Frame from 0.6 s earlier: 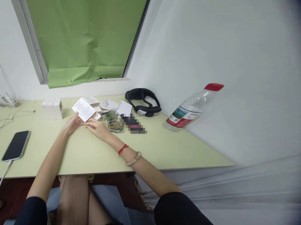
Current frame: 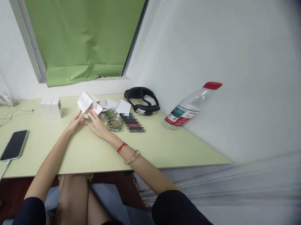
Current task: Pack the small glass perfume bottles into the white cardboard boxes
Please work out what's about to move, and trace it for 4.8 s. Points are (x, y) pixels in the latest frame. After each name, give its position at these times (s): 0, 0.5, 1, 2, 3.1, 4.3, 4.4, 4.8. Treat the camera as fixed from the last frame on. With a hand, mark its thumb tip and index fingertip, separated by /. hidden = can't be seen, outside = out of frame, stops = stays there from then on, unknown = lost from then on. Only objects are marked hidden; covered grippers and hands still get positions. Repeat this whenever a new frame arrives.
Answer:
white cardboard box: (86, 103) (87, 103) (79, 107) stops
white cardboard box: (57, 108) (57, 108) (57, 108) (57, 108) (56, 106) (58, 106) (58, 106) (66, 107)
left hand: (85, 114)/(82, 109) (82, 112)/(87, 116) (79, 111)/(85, 113) (75, 115)/(70, 107) (59, 110)/(56, 104) (63, 112)/(58, 104) (63, 112)/(58, 105) (68, 112)/(67, 109)
right hand: (87, 123)/(86, 111) (93, 117)/(88, 116) (91, 120)/(85, 119) (88, 127)/(85, 129) (88, 129)/(85, 132) stops

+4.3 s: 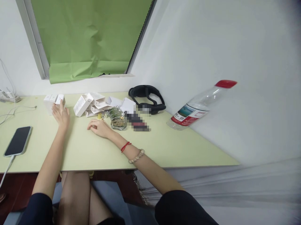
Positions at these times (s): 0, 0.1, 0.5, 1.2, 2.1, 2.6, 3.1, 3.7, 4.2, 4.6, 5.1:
white cardboard box: (61, 103) (61, 103) (69, 104) (69, 104) (64, 108) (84, 118) (86, 118) stops
left hand: (65, 109)/(61, 101) (66, 109)/(61, 101) (71, 109)/(70, 106) (70, 109)/(67, 104) (69, 110)/(63, 103) (86, 127)/(86, 111) (86, 127)/(86, 111) (86, 127)/(87, 113) stops
right hand: (92, 128)/(88, 130) (92, 128)/(88, 131) (93, 128)/(88, 131) (92, 126)/(87, 127) (92, 126)/(87, 126) (89, 121)/(89, 110) (93, 116)/(92, 113) (94, 115)/(95, 115) (93, 117)/(91, 119) (93, 120)/(89, 116) (91, 120)/(89, 119)

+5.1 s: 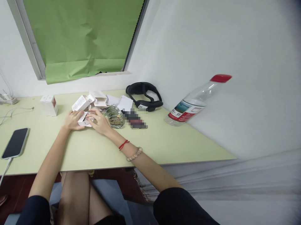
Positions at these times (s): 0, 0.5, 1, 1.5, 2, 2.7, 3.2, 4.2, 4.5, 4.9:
white cardboard box: (84, 119) (84, 121) (86, 123) (81, 118) (76, 116) (66, 117) stops
shiny plastic-wrapped packet: hidden hidden hidden hidden (85, 115) (87, 120) (87, 120) (90, 121) stops
small yellow cutter: (94, 120) (92, 120) (90, 119) (88, 119) (91, 116) (88, 122) (90, 117) (94, 111) (94, 111) (92, 113)
left hand: (85, 127)/(84, 115) (85, 127)/(85, 116) (88, 130)/(91, 118) (83, 126)/(83, 114) (79, 123)/(78, 113) (83, 126)/(86, 115) (82, 123)/(85, 111) (79, 117)/(77, 109) (86, 120)/(85, 111) (92, 123)/(90, 118)
right hand: (88, 119)/(86, 119) (88, 123)/(87, 121) (88, 125)/(87, 125) (87, 120)/(88, 120) (89, 116)/(88, 115) (85, 125)/(87, 120) (87, 119)/(86, 115) (92, 113)/(91, 110) (90, 114)/(89, 109) (89, 115)/(90, 110)

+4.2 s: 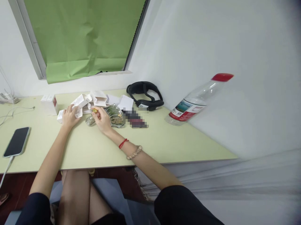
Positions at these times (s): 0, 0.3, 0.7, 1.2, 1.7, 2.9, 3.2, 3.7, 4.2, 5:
left hand: (80, 116)/(78, 108) (87, 120)/(86, 110) (93, 122)/(91, 118) (94, 121)/(92, 116) (92, 120)/(88, 119) (90, 120)/(88, 122) (91, 121)/(87, 122) (91, 121)/(88, 123) (91, 121)/(88, 122) (93, 122)/(91, 115)
right hand: (93, 112)/(91, 109) (91, 114)/(90, 108) (90, 115)/(90, 109) (93, 111)/(93, 104) (96, 112)/(93, 111) (95, 121)/(91, 115) (94, 120)/(91, 117) (95, 118)/(93, 114) (97, 120)/(93, 115) (91, 114)/(90, 113)

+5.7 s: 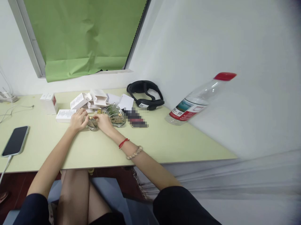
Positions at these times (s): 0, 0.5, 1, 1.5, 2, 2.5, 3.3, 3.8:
shiny plastic-wrapped packet: (92, 123) (92, 124) (92, 124) (92, 124) (95, 124) (100, 122) (107, 120) (106, 120)
small yellow cutter: (92, 117) (92, 118) (93, 118) (93, 117) (95, 117) (96, 115) stops
left hand: (88, 116)/(88, 117) (88, 116)/(86, 120) (88, 116)/(86, 121) (87, 117)/(86, 119) (91, 117)/(87, 122) (90, 118)/(85, 122) (83, 117)/(81, 122) (76, 114)/(70, 110)
right hand: (95, 121)/(91, 119) (94, 120)/(91, 119) (95, 120)/(93, 121) (94, 117)/(92, 117) (92, 116)/(88, 114) (91, 116)/(89, 120) (89, 122)/(88, 124) (89, 128)/(84, 128)

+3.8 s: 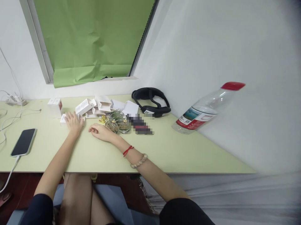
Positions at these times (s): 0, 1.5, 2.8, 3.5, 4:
white cardboard box: (71, 119) (79, 121) (75, 122) (84, 122) (87, 113)
folded white paper insert: hidden (91, 122) (113, 103) (132, 105) (134, 99)
left hand: (81, 118)/(76, 114) (85, 119)/(89, 115) (79, 116)/(80, 121) (92, 126)/(91, 117) (87, 114)/(89, 110)
right hand: (94, 133)/(89, 133) (90, 125)/(92, 130) (118, 111)/(115, 115) (129, 109)/(126, 111) (135, 97)/(128, 107)

